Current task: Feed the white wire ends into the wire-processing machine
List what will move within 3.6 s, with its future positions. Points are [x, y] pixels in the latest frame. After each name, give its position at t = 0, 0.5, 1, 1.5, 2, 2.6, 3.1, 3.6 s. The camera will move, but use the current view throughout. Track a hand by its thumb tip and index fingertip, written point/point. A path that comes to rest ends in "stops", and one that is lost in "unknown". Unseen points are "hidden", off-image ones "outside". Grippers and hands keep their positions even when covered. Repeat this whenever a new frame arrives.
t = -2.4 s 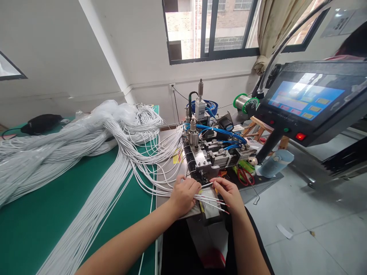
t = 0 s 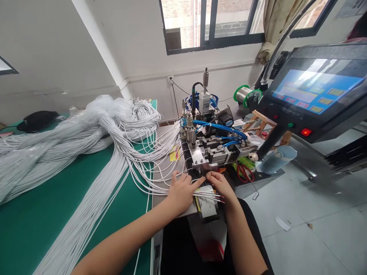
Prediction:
single white wire: [198, 179] [194, 180] [183, 169] stops
single white wire: hidden hidden hidden [203, 180] [202, 181] [200, 179] [195, 180] [189, 171]
left hand: [189, 189]/[204, 178] [189, 192]/[198, 181] [189, 189]/[199, 180] [194, 185]/[195, 185] [191, 183]/[195, 183] [191, 187]/[201, 179] [192, 187]/[200, 179] [190, 188]/[197, 179]
right hand: [206, 175]/[209, 181] [222, 189]/[222, 194] [216, 199]/[216, 200] [210, 176]/[210, 176] [209, 177]/[209, 177] [206, 176]/[210, 182] [209, 179]/[213, 185] [218, 193]/[219, 194]

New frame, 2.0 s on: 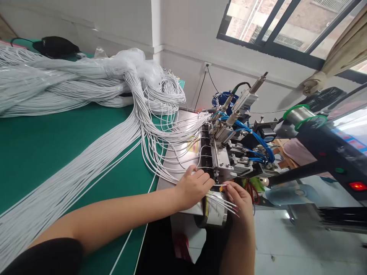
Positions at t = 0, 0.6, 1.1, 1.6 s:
single white wire: [218, 186] [215, 182] [210, 181] [208, 170]
right hand: [227, 185]/[224, 184] [222, 182]/[222, 190] [224, 186]/[223, 193] [234, 207]/[232, 207]

